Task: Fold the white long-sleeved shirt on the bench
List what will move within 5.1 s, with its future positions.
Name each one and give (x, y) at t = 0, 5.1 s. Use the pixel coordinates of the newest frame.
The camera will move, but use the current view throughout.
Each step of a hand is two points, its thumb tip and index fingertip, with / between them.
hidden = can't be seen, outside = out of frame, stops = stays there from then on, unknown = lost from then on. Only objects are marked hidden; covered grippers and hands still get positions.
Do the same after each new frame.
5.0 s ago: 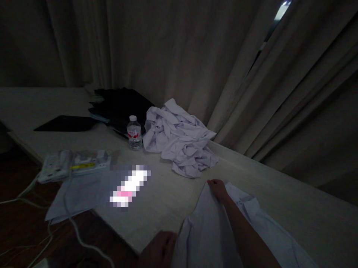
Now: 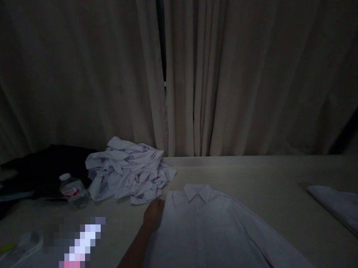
white long-sleeved shirt: (201, 234) (210, 229)
left hand: (164, 200)/(164, 204) (172, 192)/(169, 194)

